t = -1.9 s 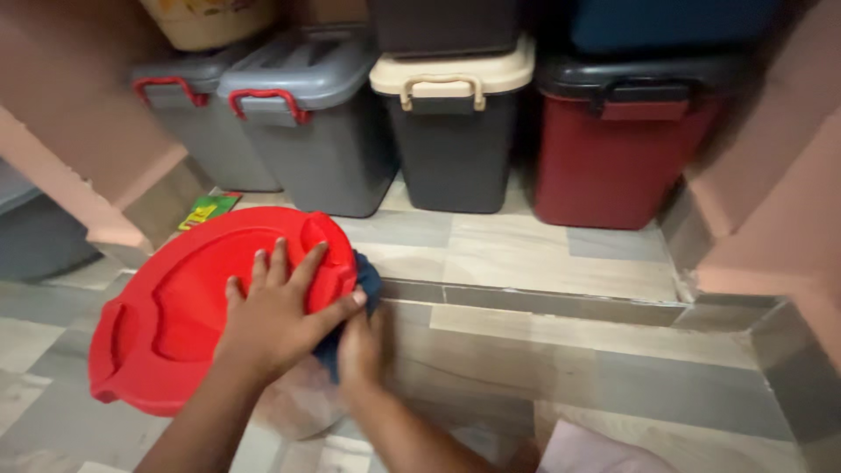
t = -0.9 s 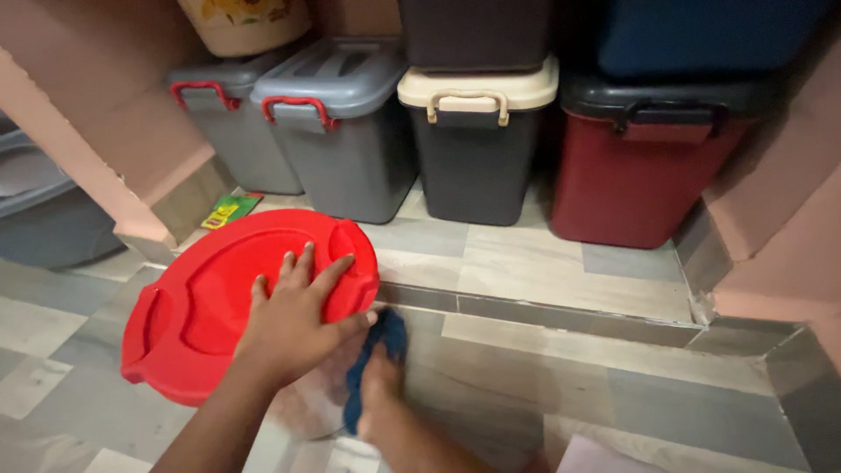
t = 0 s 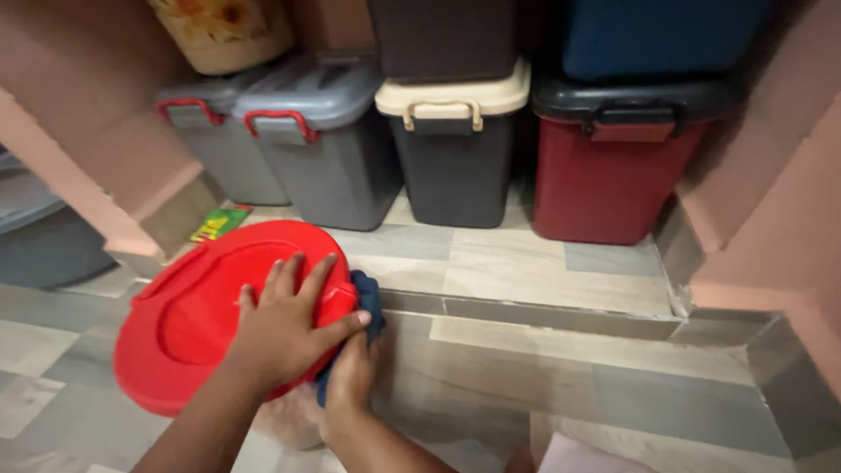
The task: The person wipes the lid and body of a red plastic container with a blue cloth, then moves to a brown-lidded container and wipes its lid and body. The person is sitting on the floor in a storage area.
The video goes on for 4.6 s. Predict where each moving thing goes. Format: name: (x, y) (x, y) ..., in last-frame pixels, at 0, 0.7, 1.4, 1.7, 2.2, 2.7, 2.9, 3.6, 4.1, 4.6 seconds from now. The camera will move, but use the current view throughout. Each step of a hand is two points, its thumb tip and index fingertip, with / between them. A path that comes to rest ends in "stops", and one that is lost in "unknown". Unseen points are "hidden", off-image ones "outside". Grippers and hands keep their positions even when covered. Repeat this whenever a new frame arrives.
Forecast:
blue cloth: (364, 305) (354, 369) (357, 369) (349, 339) (366, 307) (367, 298) (366, 348) (364, 323) (350, 336) (368, 291)
left hand: (366, 320)/(326, 250) (364, 319)/(328, 253) (358, 323)/(327, 254) (345, 338)/(331, 264) (329, 312)/(314, 282) (361, 304)/(311, 243) (357, 303)/(311, 243) (351, 299)/(314, 242) (348, 298)/(312, 244) (275, 398)/(309, 326)
right hand: (364, 311)/(352, 298) (355, 353)/(344, 356) (354, 357)/(336, 365) (368, 319)/(337, 316) (383, 305)/(363, 316) (366, 292)/(349, 298) (365, 332)/(353, 347) (368, 305)/(350, 311) (346, 339)/(355, 340) (371, 288)/(360, 300)

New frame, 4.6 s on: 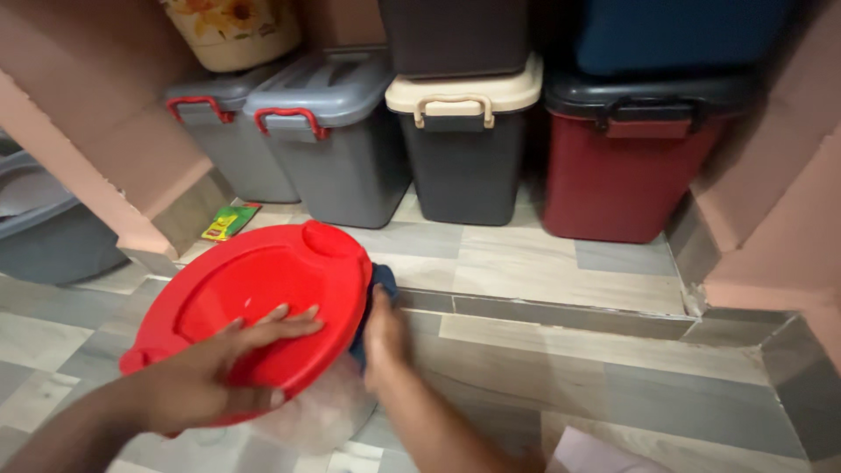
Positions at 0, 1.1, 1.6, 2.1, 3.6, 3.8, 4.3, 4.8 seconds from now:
clear container with red lid: (255, 328) (230, 340) (233, 338) (232, 337) (226, 336) (230, 344) (221, 355) (217, 352)
blue cloth: (376, 292) (352, 357) (369, 347) (359, 312) (353, 322) (365, 301) (353, 298) (352, 369)
left hand: (285, 400)/(318, 328) (352, 297)/(314, 251) (350, 300)/(316, 250) (348, 299)/(318, 250) (341, 321)/(313, 261) (287, 408)/(325, 317) (341, 297)/(292, 255) (333, 296)/(285, 258)
right hand: (379, 289)/(367, 301) (357, 350)/(375, 345) (366, 356)/(364, 357) (363, 308)/(347, 309) (364, 310)/(338, 307) (371, 288)/(339, 283) (363, 292)/(334, 292) (357, 357)/(343, 364)

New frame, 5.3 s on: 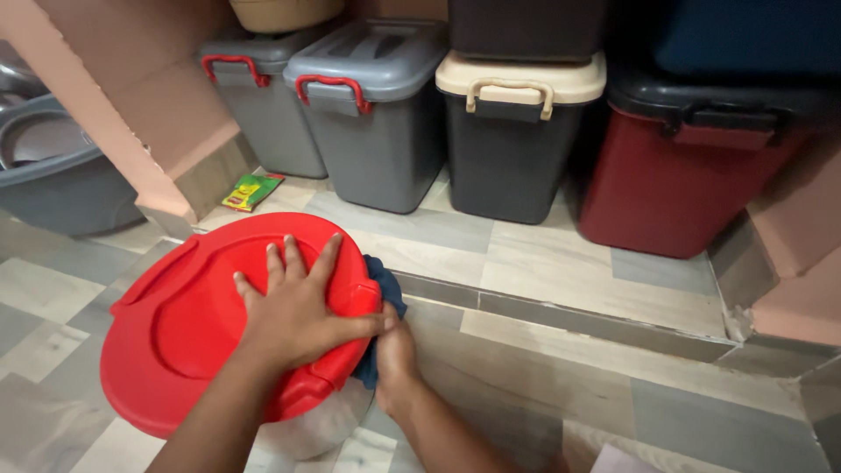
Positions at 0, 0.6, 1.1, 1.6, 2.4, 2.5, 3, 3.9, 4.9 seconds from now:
clear container with red lid: (243, 328) (238, 328) (241, 326) (238, 321) (261, 304) (256, 305) (255, 308) (254, 305) (259, 309)
blue cloth: (381, 292) (364, 350) (371, 353) (361, 309) (377, 305) (375, 351) (371, 305) (380, 285) (386, 288)
left hand: (386, 327)/(329, 235) (377, 326)/(332, 234) (376, 289)/(310, 228) (360, 325)/(306, 247) (381, 278)/(324, 235) (381, 287)/(322, 237) (380, 278)/(324, 237) (380, 293)/(324, 235) (393, 257)/(336, 215)
right hand: (384, 299)/(353, 297) (356, 351)/(369, 325) (376, 352)/(373, 355) (376, 307)/(348, 307) (387, 296)/(370, 304) (387, 324)/(371, 336) (389, 286)/(354, 281) (401, 257)/(369, 265) (392, 290)/(383, 276)

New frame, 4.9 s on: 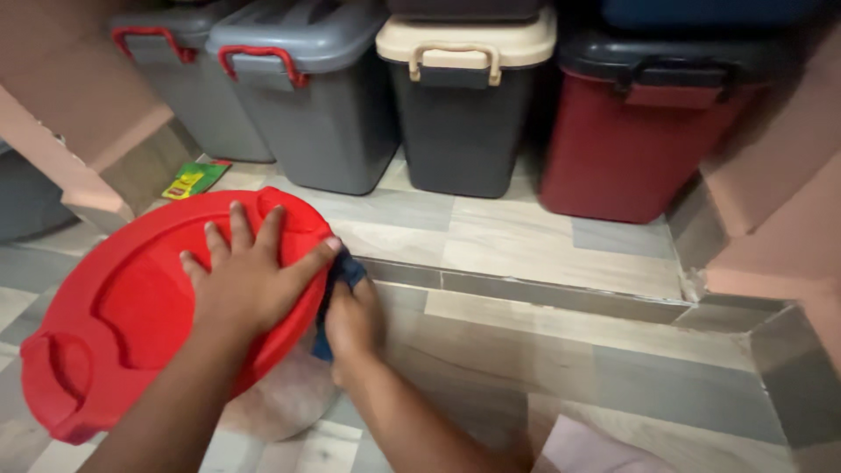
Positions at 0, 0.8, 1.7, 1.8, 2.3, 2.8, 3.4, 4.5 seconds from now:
clear container with red lid: (187, 318) (189, 323) (185, 325) (183, 325) (185, 347) (166, 359) (171, 353) (164, 346)
blue cloth: (336, 281) (337, 321) (344, 329) (341, 342) (336, 279) (330, 288) (326, 370) (308, 301)
left hand: (333, 248)/(272, 207) (329, 272)/(281, 225) (327, 280)/(283, 231) (328, 279)/(283, 230) (242, 427)/(286, 323) (318, 269)/(246, 228) (317, 284)/(251, 234) (260, 284)/(254, 288)
right hand: (342, 283)/(334, 269) (342, 289)/(335, 288) (344, 324)/(359, 331) (332, 341)/(349, 355) (352, 274)/(317, 282) (344, 280)/(315, 288) (326, 298)/(300, 312) (320, 281)/(315, 280)

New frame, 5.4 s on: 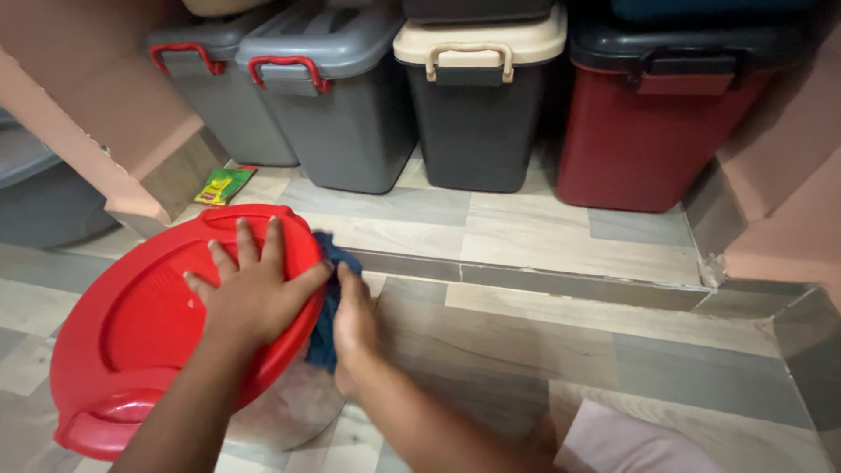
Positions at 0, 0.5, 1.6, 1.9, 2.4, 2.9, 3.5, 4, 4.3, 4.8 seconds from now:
clear container with red lid: (195, 331) (199, 341) (199, 338) (237, 315) (223, 311) (217, 311) (218, 312) (237, 312) (224, 319) (215, 316)
blue cloth: (327, 292) (348, 328) (339, 283) (363, 273) (361, 266) (355, 328) (355, 342) (356, 287) (349, 301) (360, 337)
left hand: (328, 271)/(271, 218) (323, 340)/(308, 246) (333, 260)/(260, 220) (331, 353)/(335, 264) (365, 258)/(292, 214) (356, 280)/(297, 215) (352, 291)/(301, 218) (317, 345)/(313, 265) (367, 250)/(304, 208) (351, 271)/(305, 215)
right hand: (345, 271)/(330, 275) (350, 311)/(335, 322) (351, 263)/(328, 268) (369, 266)/(341, 264) (366, 254)/(341, 257) (363, 304)/(342, 307) (363, 317)/(333, 320) (371, 254)/(341, 263) (370, 273)/(348, 271) (364, 313)/(349, 315)

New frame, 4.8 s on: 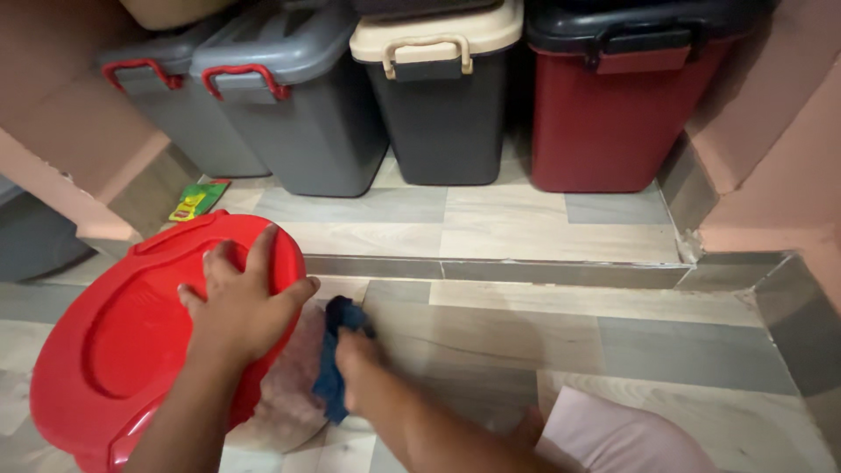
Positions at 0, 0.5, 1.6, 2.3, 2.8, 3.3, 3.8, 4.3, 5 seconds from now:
blue cloth: (335, 347) (322, 323) (314, 300) (316, 323) (330, 344) (318, 299) (312, 318) (310, 300) (331, 342)
left hand: (314, 282)/(264, 229) (315, 269)/(261, 234) (313, 260)/(254, 220) (304, 280)/(254, 232) (306, 288)/(261, 235) (278, 360)/(287, 269) (319, 253)/(230, 219) (289, 281)/(263, 259) (299, 273)/(246, 224)
right hand: (337, 322)/(323, 325) (329, 292)/(311, 298) (314, 311)/(328, 297) (304, 325)/(323, 331) (334, 324)/(328, 341) (323, 304)/(325, 295) (321, 290)/(315, 284) (315, 283)/(312, 276) (334, 329)/(350, 333)

